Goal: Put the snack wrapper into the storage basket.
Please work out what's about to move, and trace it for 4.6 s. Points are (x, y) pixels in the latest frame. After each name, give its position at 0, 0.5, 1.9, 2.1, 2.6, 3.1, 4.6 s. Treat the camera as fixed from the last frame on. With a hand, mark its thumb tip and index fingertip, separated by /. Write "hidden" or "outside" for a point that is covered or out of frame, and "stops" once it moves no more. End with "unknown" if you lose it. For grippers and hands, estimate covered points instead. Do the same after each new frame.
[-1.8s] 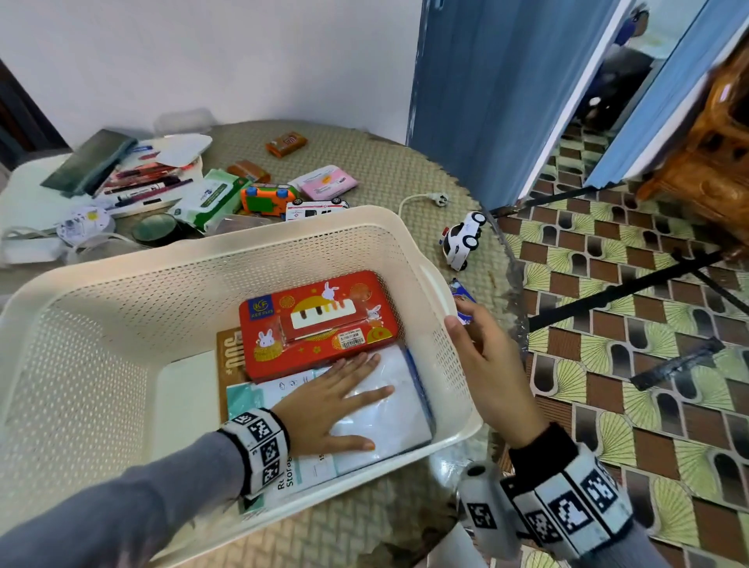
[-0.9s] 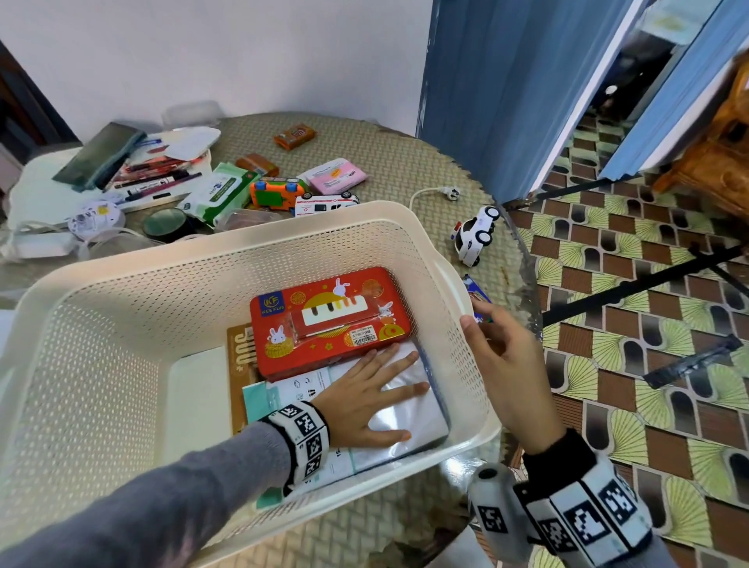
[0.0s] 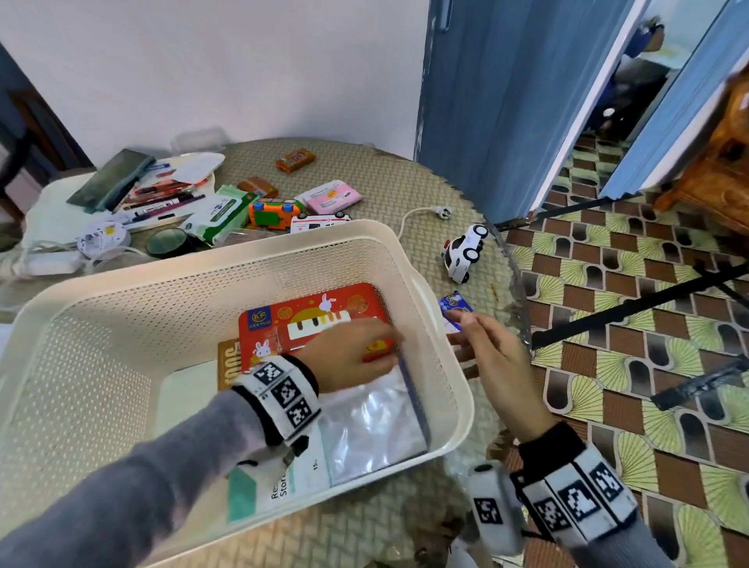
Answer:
left hand: (399, 362)/(406, 342) (536, 209)/(524, 200) (568, 284)/(560, 276) (556, 264)/(547, 257) (515, 233)/(509, 226) (485, 216)/(473, 214) (349, 249)/(326, 258)
right hand: (463, 317)/(442, 316) (591, 287)/(569, 284) (584, 291)/(578, 294) (565, 270)/(561, 272) (524, 227)/(519, 230) (472, 206)/(470, 210) (343, 186)/(344, 190)

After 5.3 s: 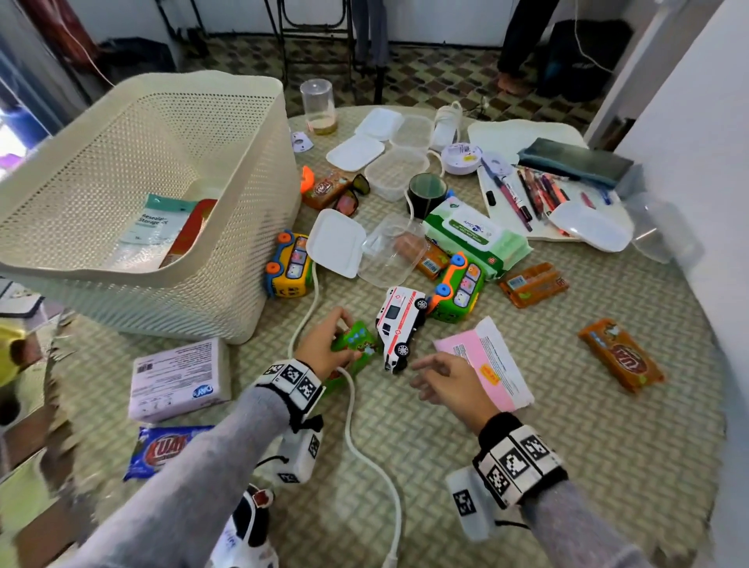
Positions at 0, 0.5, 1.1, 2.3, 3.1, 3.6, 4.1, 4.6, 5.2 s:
green snack packet: (350, 349) (238, 343) outside outside outside outside outside outside outside
blue snack packet: (166, 450) (165, 454) (163, 460) (76, 422) (12, 537) outside outside (12, 170) (131, 121)
left hand: (359, 354)/(350, 328) (257, 337)/(234, 310) outside outside outside outside outside outside outside
right hand: (429, 372)/(412, 369) (309, 366)/(308, 378) (140, 470)/(121, 451) (18, 444)/(42, 402) outside outside outside outside (75, 83)/(99, 71)

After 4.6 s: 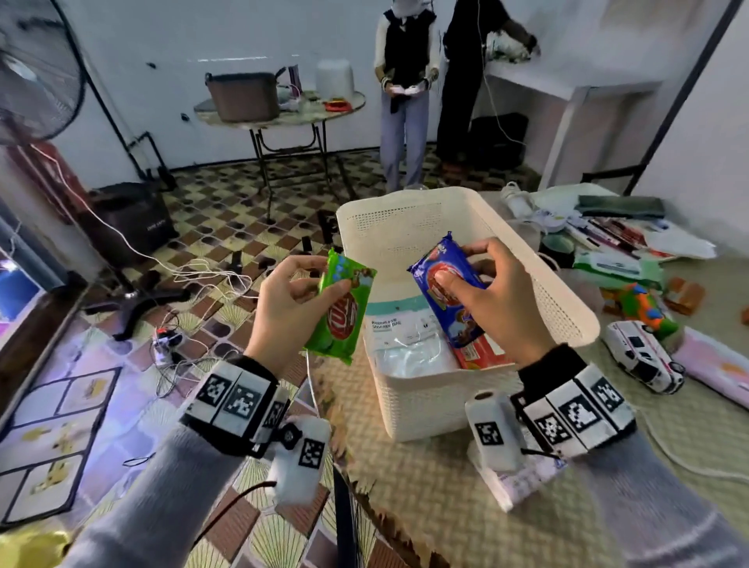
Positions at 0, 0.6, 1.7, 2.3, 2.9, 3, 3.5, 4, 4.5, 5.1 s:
green snack packet: (341, 307) (378, 240) (367, 177) (420, 220) (445, 273) (446, 272) stops
blue snack packet: (449, 287) (473, 222) (421, 232) (449, 249) (459, 265) (465, 269) (465, 275) (461, 271) (458, 273) (455, 273)
left hand: (346, 281)/(331, 265) (382, 224)/(370, 210) (400, 185)/(402, 172) (449, 237)/(454, 224) (470, 285)/(474, 284) (467, 289)/(474, 286) (467, 290)/(478, 287) (472, 282)/(481, 283) (461, 292)/(476, 288) (461, 291)/(481, 287)
right hand: (441, 270)/(459, 254) (472, 211)/(487, 199) (458, 249)/(476, 244) (478, 276)/(493, 272) (484, 295)/(497, 290) (489, 301)/(502, 295) (487, 304)/(501, 300) (484, 301)/(499, 297) (480, 301)/(498, 298) (478, 300)/(495, 299)

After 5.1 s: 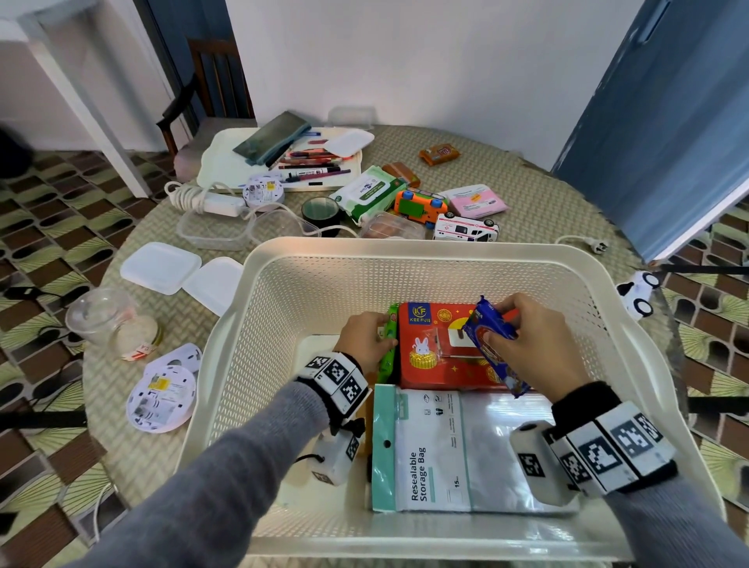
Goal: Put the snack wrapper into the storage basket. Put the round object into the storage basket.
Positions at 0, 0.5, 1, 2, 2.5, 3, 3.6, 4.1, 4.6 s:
blue snack packet: (495, 344) (489, 344) (375, 333) (374, 346) (370, 345) stops
left hand: (394, 340)/(386, 313) (396, 336)/(382, 313) (350, 309)/(347, 292) (234, 342)/(235, 281) (225, 331)/(227, 303) (193, 349)/(192, 323) (38, 489)/(31, 452) outside (44, 464)/(52, 431)
right hand: (482, 332)/(493, 314) (477, 331)/(489, 314) (370, 317)/(387, 305) (361, 375)/(371, 323) (356, 370)/(368, 318) (341, 336)/(346, 292) outside (50, 452)/(50, 445) (152, 430)/(166, 415)

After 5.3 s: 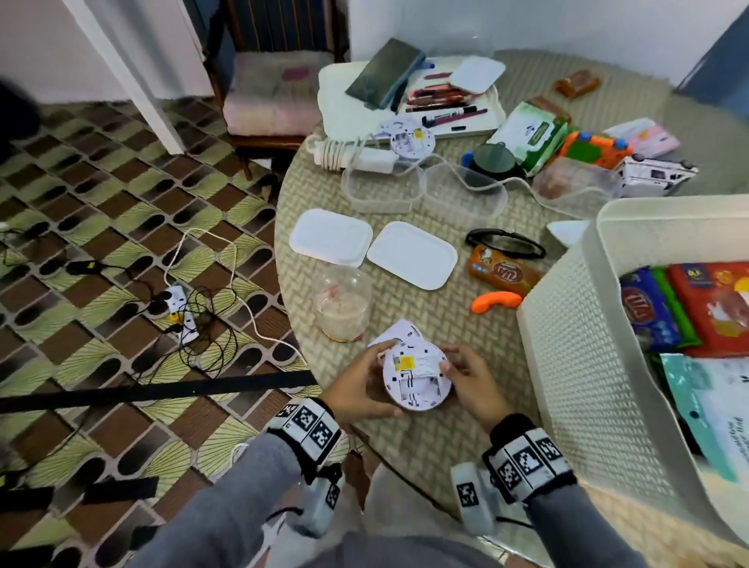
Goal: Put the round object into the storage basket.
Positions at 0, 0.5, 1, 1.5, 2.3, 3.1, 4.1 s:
round white smoke detector: (417, 375) (396, 374) (346, 384) (342, 386) (365, 389) (417, 386) (417, 376)
white mounting plate: (398, 335) (398, 335) (394, 343) (414, 372) (443, 375) (429, 377) (428, 368)
left hand: (397, 416)/(394, 345) (383, 418)/(401, 343) (324, 426)/(360, 354) (324, 429)/(351, 354) (350, 436)/(374, 355) (389, 428)/(427, 344) (393, 424)/(424, 332)
right hand: (441, 362)/(436, 352) (422, 355)/(418, 346) (412, 367)/(402, 348) (414, 394)/(418, 373) (422, 384)/(454, 373) (395, 396)/(434, 354) (398, 394)/(444, 350)

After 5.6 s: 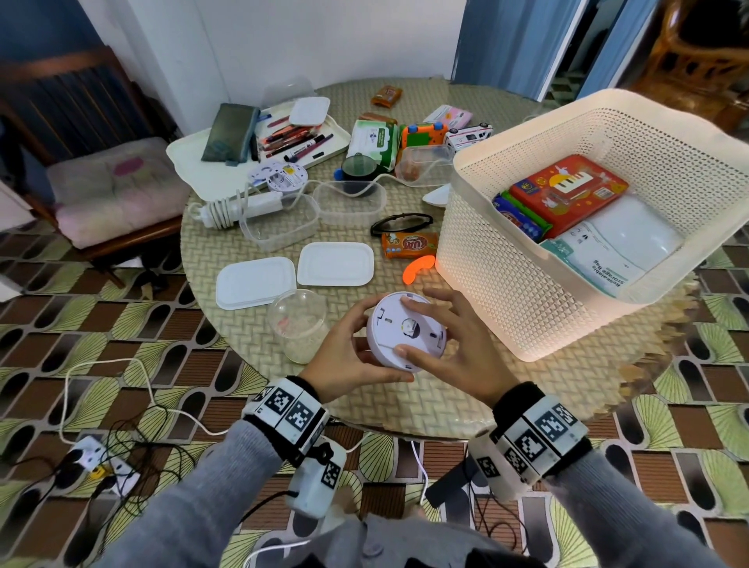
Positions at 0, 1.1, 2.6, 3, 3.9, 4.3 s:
round white smoke detector: (406, 333) (403, 321) (267, 267) (400, 182) (547, 175) (542, 182)
white mounting plate: (410, 327) (407, 315) (275, 262) (409, 176) (561, 171) (555, 177)
clear plastic jar with gold lid: (298, 324) (298, 324) (355, 256) (516, 140) (688, 167) (664, 169)
left hand: (407, 380)/(392, 302) (416, 365)/(387, 295) (284, 289)/(256, 243) (428, 211)/(385, 152) (576, 205)/(537, 145) (563, 216)/(541, 145)
right hand: (402, 350)/(406, 301) (396, 337)/(420, 306) (343, 291)/(386, 247) (484, 181)/(536, 142) (637, 202)/(689, 155) (635, 205)/(659, 159)

